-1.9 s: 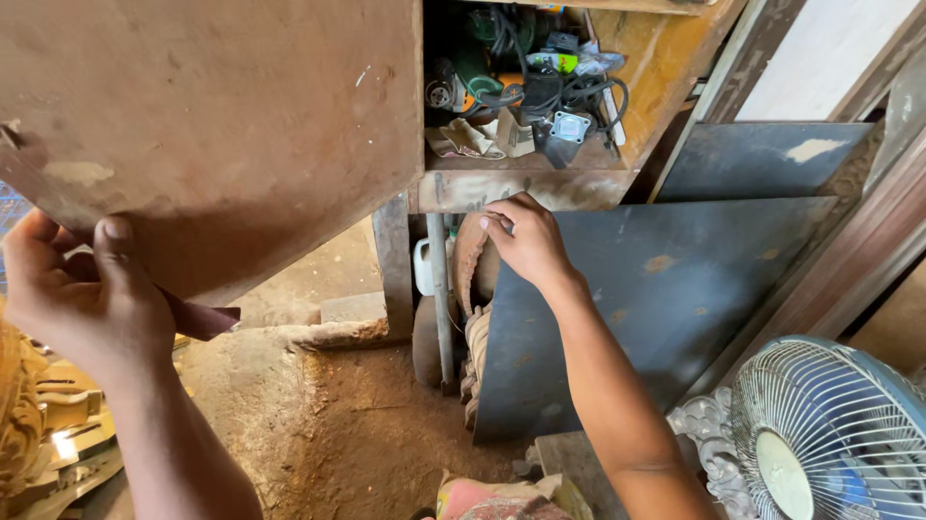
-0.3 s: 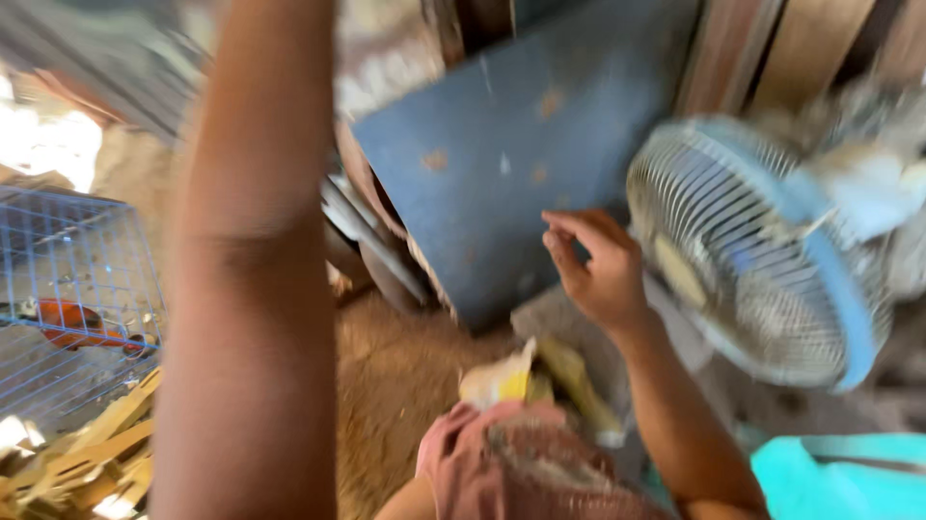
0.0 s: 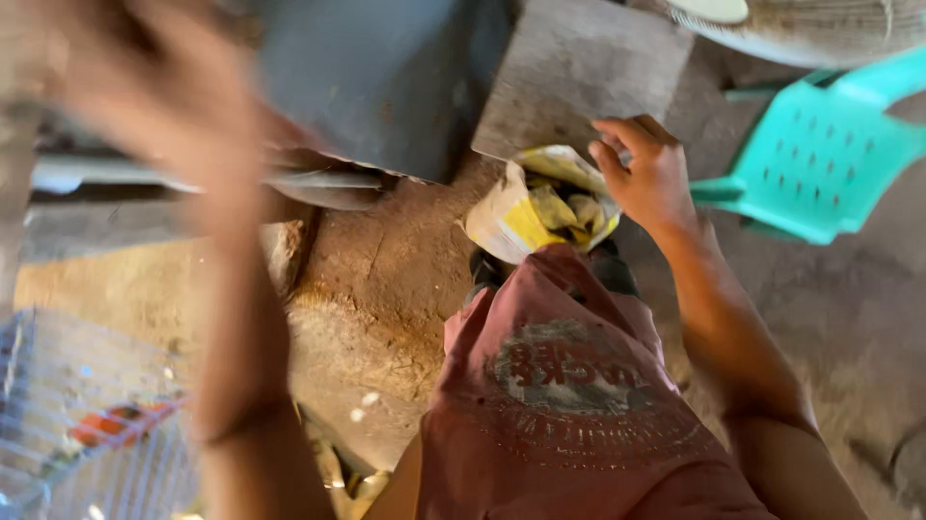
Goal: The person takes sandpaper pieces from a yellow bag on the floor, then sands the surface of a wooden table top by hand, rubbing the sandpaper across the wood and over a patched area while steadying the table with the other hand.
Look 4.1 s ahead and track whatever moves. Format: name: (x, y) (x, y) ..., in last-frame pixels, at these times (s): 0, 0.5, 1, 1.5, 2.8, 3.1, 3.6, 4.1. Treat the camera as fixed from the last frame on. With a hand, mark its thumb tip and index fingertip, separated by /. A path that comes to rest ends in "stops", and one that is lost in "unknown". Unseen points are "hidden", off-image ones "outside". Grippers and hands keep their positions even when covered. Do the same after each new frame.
yellow sack of sandpaper scraps: (544, 207) (559, 195) (637, 261) outside outside outside outside outside
reddish-brown sandpaper strip: (282, 133) (520, 247) (560, 336) hidden outside outside outside outside
left hand: (234, 26)/(202, 31) (545, 216)/(527, 218) (607, 294)/(591, 301) (836, 374)/(815, 380) outside outside outside outside
right hand: (595, 150)/(598, 127) (582, 226)/(591, 261) (711, 360)/(743, 329) (895, 417)/outside outside outside outside outside

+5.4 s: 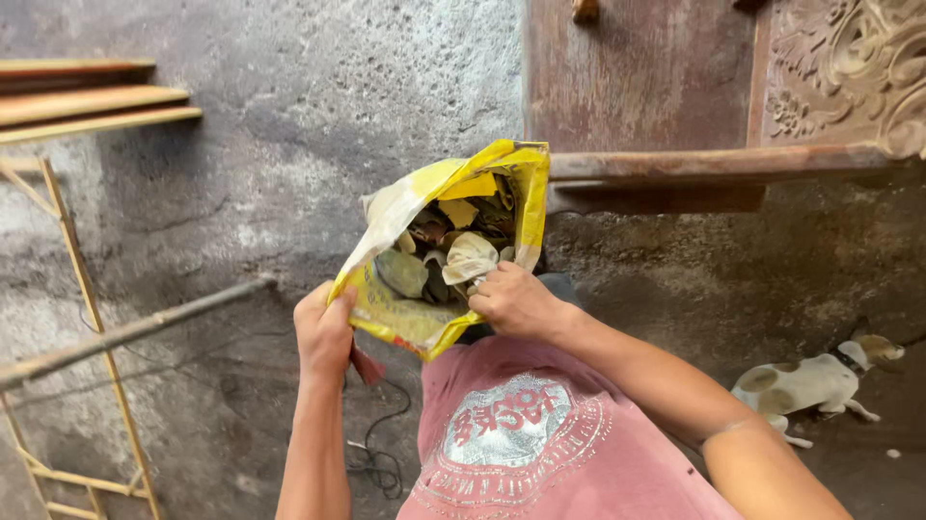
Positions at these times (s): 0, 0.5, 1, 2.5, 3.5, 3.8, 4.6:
yellow sack of sandpaper scraps: (446, 246) (477, 115) (484, 129) (472, 135) (475, 143) (474, 132) (483, 125)
reddish-brown sandpaper strip: (366, 365) (365, 159) (367, 141) hidden hidden hidden hidden
dark sandpaper piece: hidden hidden hidden hidden (456, 116) (441, 90) (446, 74)
left hand: (350, 288)/(354, 303) (396, 98)/(393, 113) (424, 115)/(403, 113) (438, 119)/(431, 124) (447, 112)/(454, 100) (431, 82)/(438, 78) (441, 60)/(449, 54)
right hand: (484, 311)/(487, 311) (479, 204)/(475, 204) (472, 217)/(472, 218) (458, 160)/(489, 156) (507, 187)/(517, 185) (502, 190)/(520, 184) (476, 115)/(494, 101)

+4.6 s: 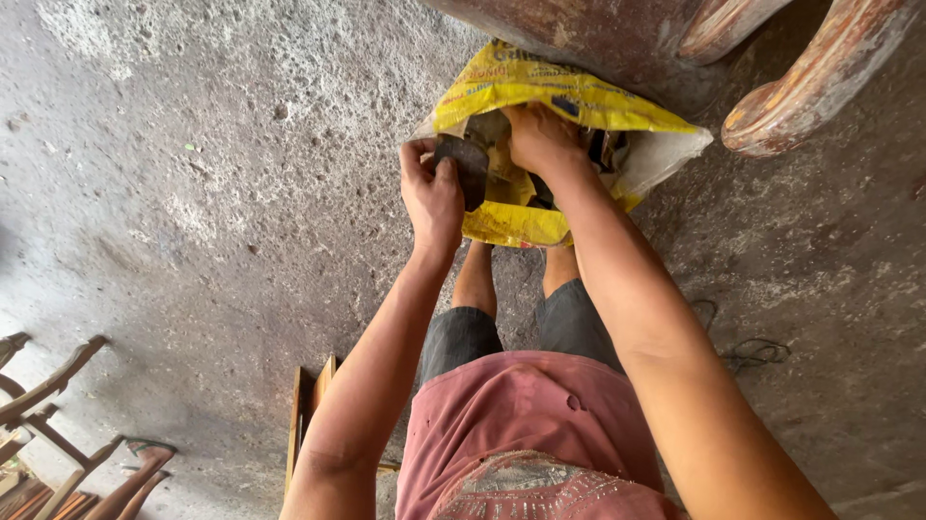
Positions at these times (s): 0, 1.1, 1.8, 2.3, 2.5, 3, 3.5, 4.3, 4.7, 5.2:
yellow sack of sandpaper scraps: (547, 144) (547, 144) (547, 144) (567, 148) (570, 152) (571, 156) (566, 147) (566, 146) (574, 132) (574, 132)
dark sandpaper piece: (463, 166) (515, 230) (472, 178) (441, 136) (467, 159) hidden hidden hidden (473, 146) hidden
gray sandpaper piece: hidden hidden hidden hidden hidden hidden hidden (639, 136) (621, 123) (600, 132)
left hand: (445, 167)/(439, 150) (524, 184)/(523, 191) (489, 188)/(480, 196) (469, 151)/(459, 126) (499, 169)/(452, 128) (449, 168)/(453, 127) (485, 184)/(479, 131) (468, 173)/(470, 126) (495, 167)/(503, 130) (549, 170)/(542, 167)
right hand: (514, 136)/(502, 100) (564, 164)/(560, 181) (495, 93)/(493, 71) (512, 150)/(511, 145) (544, 172)/(535, 161) (608, 223)/(601, 211) (518, 153)/(486, 151) (625, 155)/(626, 115) (644, 113)/(648, 92) (637, 117)/(633, 101)

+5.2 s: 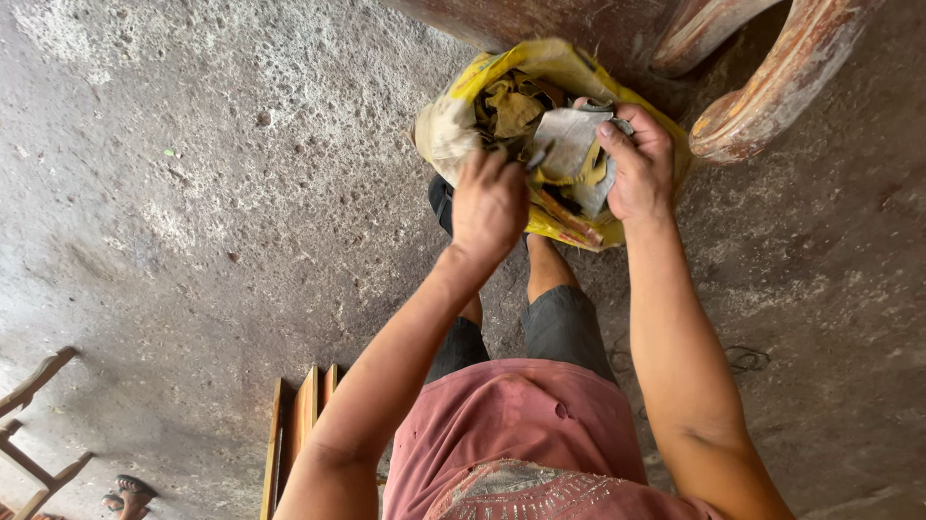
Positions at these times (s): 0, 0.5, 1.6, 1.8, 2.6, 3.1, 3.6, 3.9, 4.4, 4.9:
dark sandpaper piece: hidden hidden (520, 141) (522, 139) (305, 240) outside outside hidden hidden hidden
gray sandpaper piece: (572, 140) (606, 141) (574, 165) (579, 164) (425, 314) outside hidden hidden hidden hidden
left hand: (523, 176)/(517, 173) (522, 171)/(498, 152) (528, 154)/(512, 122) (524, 143)/(513, 128) (290, 249)/(282, 222) outside outside unknown
right hand: (606, 125)/(603, 110) (613, 149)/(621, 138) (581, 132)/(586, 123) (586, 133)/(588, 122) (479, 230)/(498, 199) outside unknown

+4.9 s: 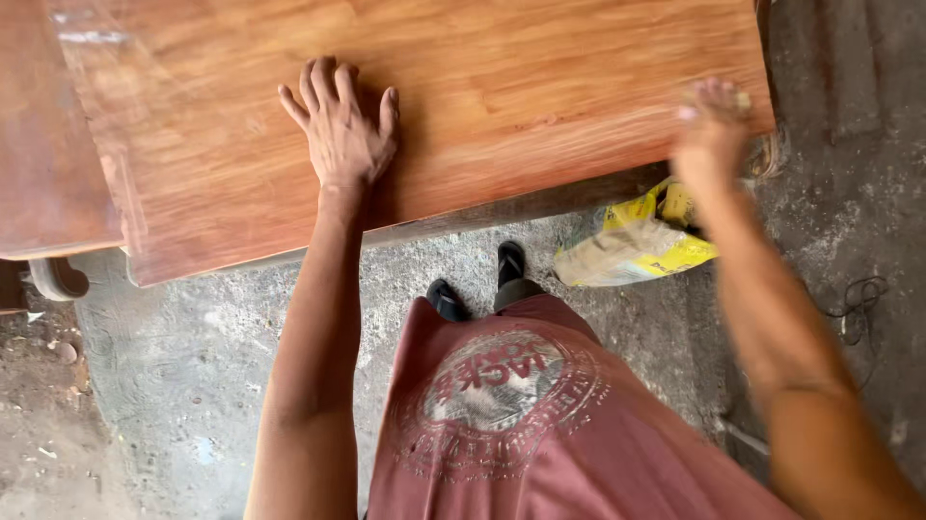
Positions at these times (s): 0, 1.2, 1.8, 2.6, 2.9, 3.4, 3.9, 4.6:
gray sandpaper piece: (719, 101) (659, 103) (575, 98) hidden hidden hidden hidden hidden
left hand: (391, 84)/(351, 62) (387, 85)/(341, 61) (379, 138)/(375, 148) outside (922, 318)/outside outside outside outside
right hand: (630, 128)/(624, 124) (623, 112)/(617, 112) (555, 177)/(600, 109) outside outside outside outside outside

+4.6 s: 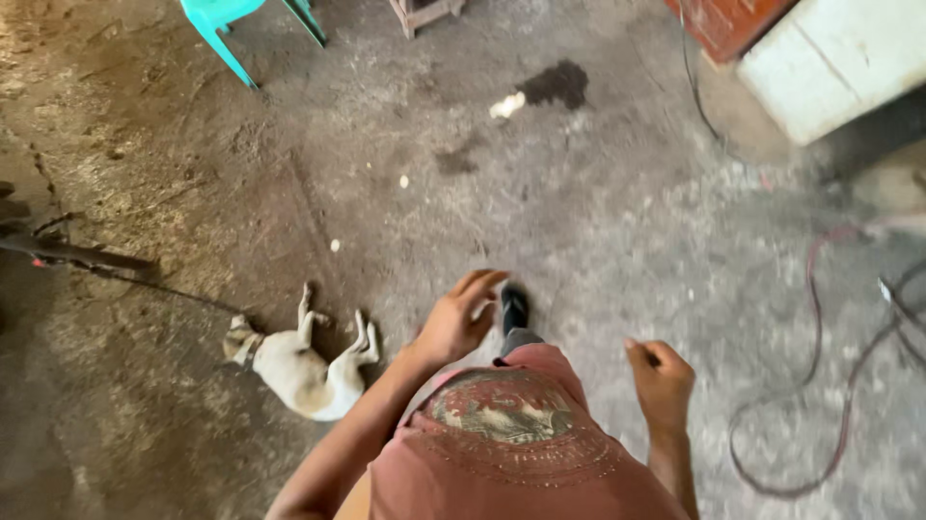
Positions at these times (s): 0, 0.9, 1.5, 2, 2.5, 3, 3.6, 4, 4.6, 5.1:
open orange can: hidden outside outside outside outside outside (544, 383) outside outside outside
blue cloth: hidden outside outside outside outside (526, 36) (412, 412) outside outside outside
left hand: (492, 308)/(500, 275) outside outside outside outside outside/(587, 14) (531, 347)/(542, 421) outside outside outside
right hand: (628, 341)/(635, 351) outside outside outside outside (488, 96)/(516, 104) (380, 379)/(370, 421) outside outside outside

